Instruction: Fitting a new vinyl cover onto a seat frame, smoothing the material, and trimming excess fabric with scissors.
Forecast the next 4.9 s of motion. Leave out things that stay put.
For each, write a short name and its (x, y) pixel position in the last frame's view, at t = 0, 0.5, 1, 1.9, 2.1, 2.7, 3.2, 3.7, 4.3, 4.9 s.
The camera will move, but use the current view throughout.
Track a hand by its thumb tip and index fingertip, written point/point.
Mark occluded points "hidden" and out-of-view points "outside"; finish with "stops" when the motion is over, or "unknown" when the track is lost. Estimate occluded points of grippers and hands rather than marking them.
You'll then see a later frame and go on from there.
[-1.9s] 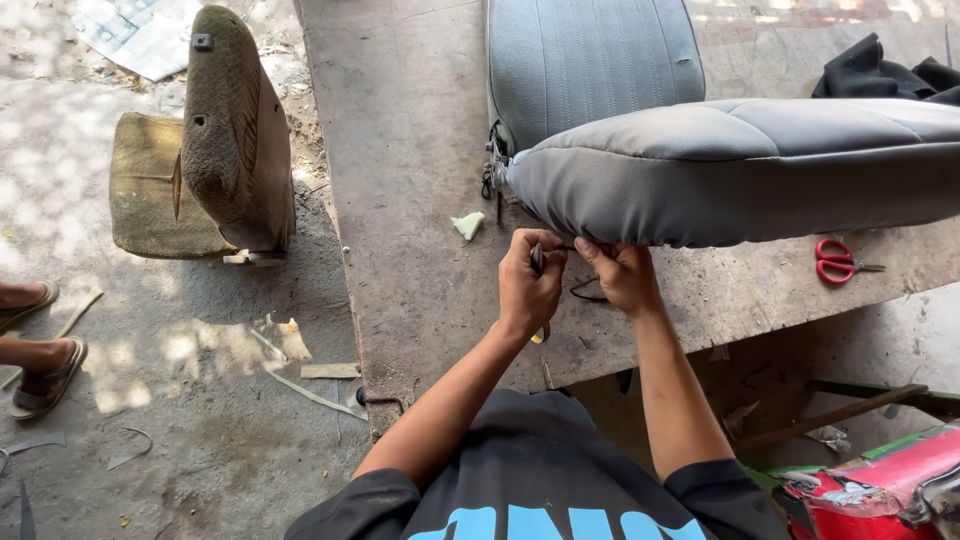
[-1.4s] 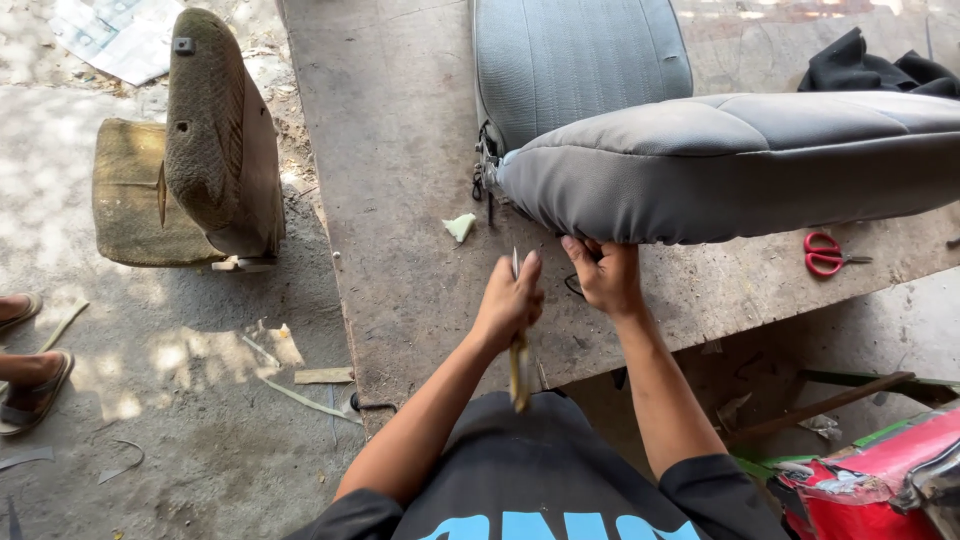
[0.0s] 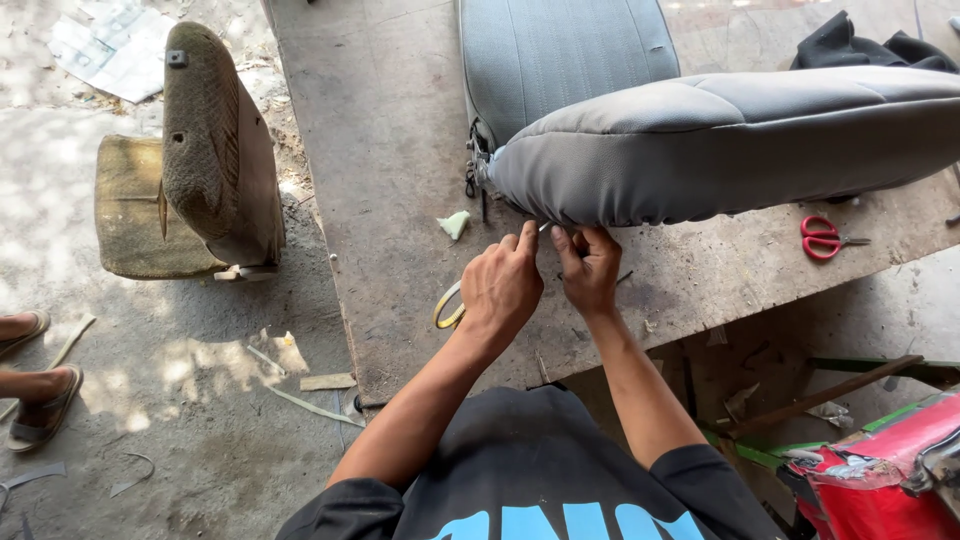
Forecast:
yellow-handled scissors: (473, 288) (475, 283) (482, 291) hidden hidden hidden hidden hidden (447, 345) (447, 345)
thin black cord: (621, 279) (623, 285) (647, 279) (574, 249) (547, 239) (533, 248) (564, 243) (574, 253) (565, 255) (550, 235)
left hand: (522, 255)/(530, 223) (542, 230)/(536, 239) (501, 269)/(502, 254) (512, 269)/(518, 265) (541, 251)/(550, 239) (532, 274)/(526, 280) (559, 281)/(572, 264) (565, 245)/(576, 236) (564, 271)/(566, 249) (538, 253)/(525, 265)
right hand: (560, 228)/(559, 245) (554, 240)/(550, 246) (556, 221)/(557, 242) (560, 238)/(558, 255) (560, 252)/(560, 265) (545, 263)/(537, 248) (564, 258)/(562, 267) (571, 268)/(565, 261) (576, 259)/(570, 250) (555, 254)/(542, 263)

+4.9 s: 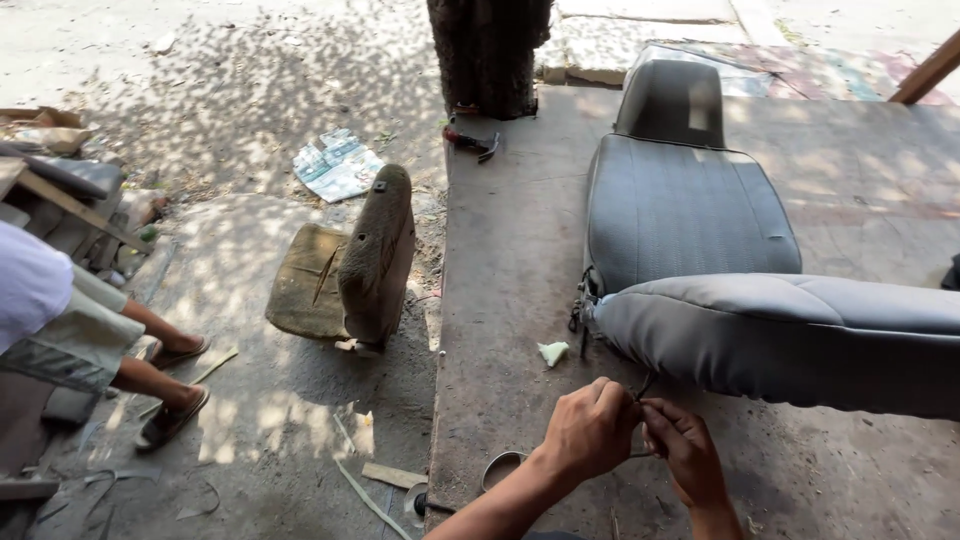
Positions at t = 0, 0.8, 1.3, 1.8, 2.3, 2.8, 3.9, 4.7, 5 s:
gray vinyl car seat: (735, 297) (735, 297) (735, 297) (735, 297) (735, 297) (735, 297) (735, 297) (748, 280) (693, 263)
yellow-handled scissors: (518, 467) (518, 467) (518, 467) (518, 467) (518, 467) (518, 467) (518, 467) (541, 452) (596, 480)
thin black cord: (645, 390) (655, 387) (650, 393) (645, 398) (643, 404) (627, 418) (642, 455) (728, 447) (731, 412)
left hand: (631, 404)/(616, 412) (637, 442)/(637, 425) (626, 436)/(658, 401) (636, 417)/(639, 424) (648, 431)/(659, 427) (633, 462)/(606, 476) outside (544, 475)/(521, 451) (600, 492)/(588, 479)
right hand: (648, 410)/(632, 415) (651, 408)/(667, 399) (643, 421)/(639, 410) (644, 427)/(645, 425) (663, 437)/(655, 429) (649, 399)/(643, 400) (636, 379)/(646, 384) outside (955, 499)/(945, 475)

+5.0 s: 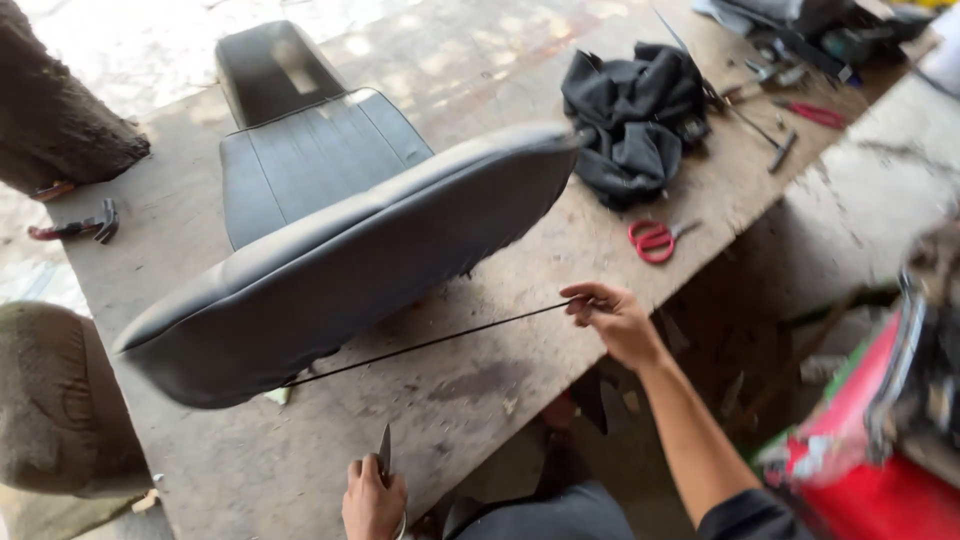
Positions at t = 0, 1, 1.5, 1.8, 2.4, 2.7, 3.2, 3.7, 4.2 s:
gray vinyl car seat: (342, 233) (382, 219) (460, 174) (432, 190) (380, 219) (361, 220) (381, 214) (364, 207) (384, 200)
yellow-handled scissors: (386, 472) (576, 327) (609, 269) (608, 260) (573, 231) (569, 225) (585, 280) (399, 456) (475, 357)
thin black cord: (432, 343) (347, 426) (347, 426) (347, 426) (347, 426) (347, 426) (347, 426) (313, 409) (378, 395)
left hand: (395, 479)/(382, 476) (565, 301)/(569, 303) (569, 256)/(566, 244) (543, 247)/(526, 235) (515, 222)/(509, 211) (517, 218)/(521, 211) (530, 239)/(547, 238) (364, 425)/(364, 416) (453, 326)/(447, 328)
right hand: (575, 309)/(562, 295) (531, 256)/(514, 258) (513, 204)/(514, 193) unknown

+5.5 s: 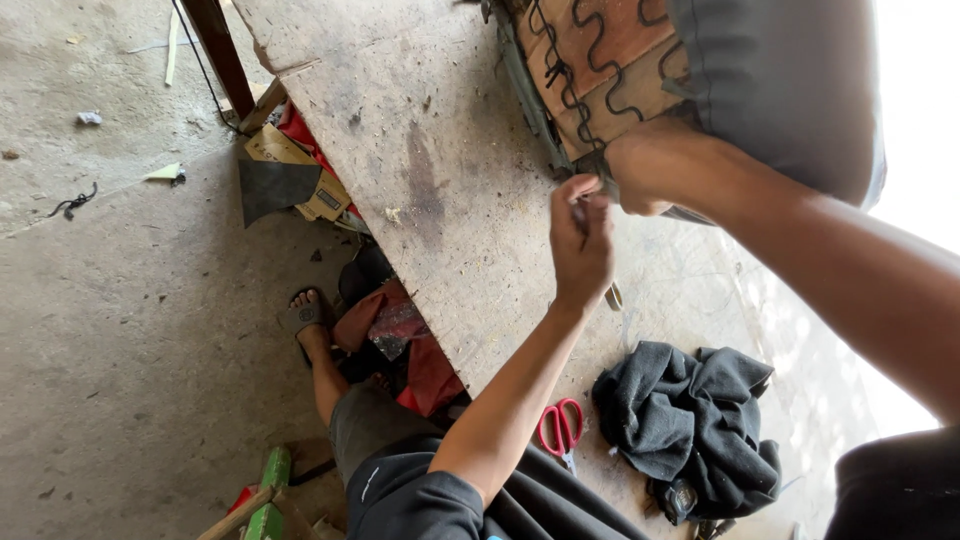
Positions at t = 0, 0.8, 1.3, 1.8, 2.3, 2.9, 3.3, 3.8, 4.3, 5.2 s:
gray vinyl car seat: (698, 83) (699, 102) (698, 98) (695, 94) (690, 73) (693, 67) (682, 51) (694, 19) (694, 19) outside
yellow-handled scissors: (603, 262) (603, 277) (555, 266) (557, 260) (629, 293) (613, 285) (559, 295) (563, 334) (641, 312) (641, 312)
thin black cord: (562, 83) (572, 109) (562, 100) (568, 93) (554, 83) (543, 61) (548, 57) hidden hidden hidden
left hand: (599, 199)/(595, 182) (630, 222)/(646, 204) (635, 220)/(637, 206) (628, 213)/(629, 195) (658, 203)/(667, 217) (642, 217)/(646, 206) (607, 252)/(607, 243) (576, 257)/(590, 220) (514, 110)/(516, 89) outside
right hand: (643, 206)/(651, 198) (652, 188)/(646, 188) (641, 200)/(635, 179) (619, 199)/(638, 198) (630, 191)/(635, 191) (629, 188)/(637, 187) (613, 146)/(615, 145) (595, 213)/(580, 212) (677, 278)/(666, 262) (710, 301)/(661, 269)

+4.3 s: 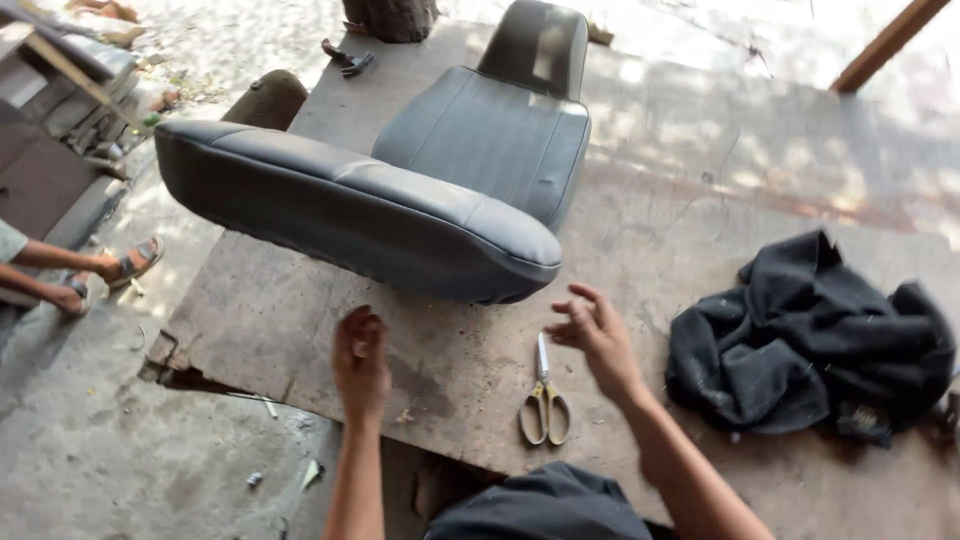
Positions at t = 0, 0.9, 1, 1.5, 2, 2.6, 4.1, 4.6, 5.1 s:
gray vinyl car seat: (413, 183) (385, 194) (376, 226) (384, 268) (359, 269) (386, 253) (441, 295) (448, 298) (436, 296)
left hand: (376, 323)/(369, 310) (180, 151)/(217, 154) (172, 205)/(210, 197) (232, 322)/(224, 306) (220, 396)/(221, 362) unknown
right hand: (575, 303)/(571, 288) (599, 306)/(576, 293) (573, 322)/(531, 312) (526, 426)/(536, 414) (486, 481)/(499, 473) (478, 503)/(488, 498) (467, 436)/(483, 449) (432, 444)/(480, 457) (460, 465)/(459, 471)

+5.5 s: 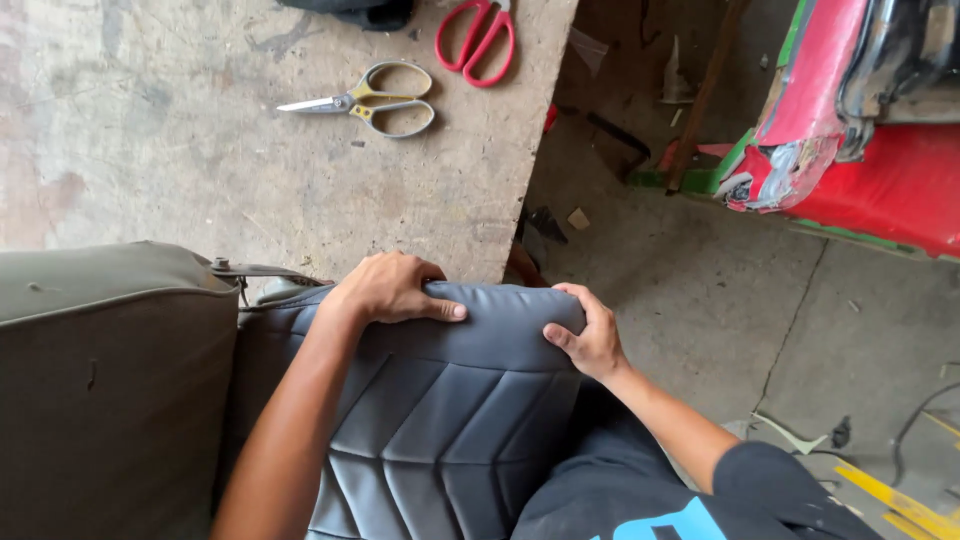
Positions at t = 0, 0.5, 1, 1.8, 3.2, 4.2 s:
gray vinyl car seat: (270, 397) (271, 417) (237, 450) (283, 454) outside outside
left hand: (471, 317)/(444, 289) (546, 317)/(495, 306) (519, 382)/(494, 336) outside outside (390, 437)/(386, 467)
right hand: (544, 337)/(556, 290) (579, 280)/(556, 306) (571, 290)/(540, 300) (496, 306)/(527, 294) (263, 318)/(133, 330) (292, 376)/(67, 382)

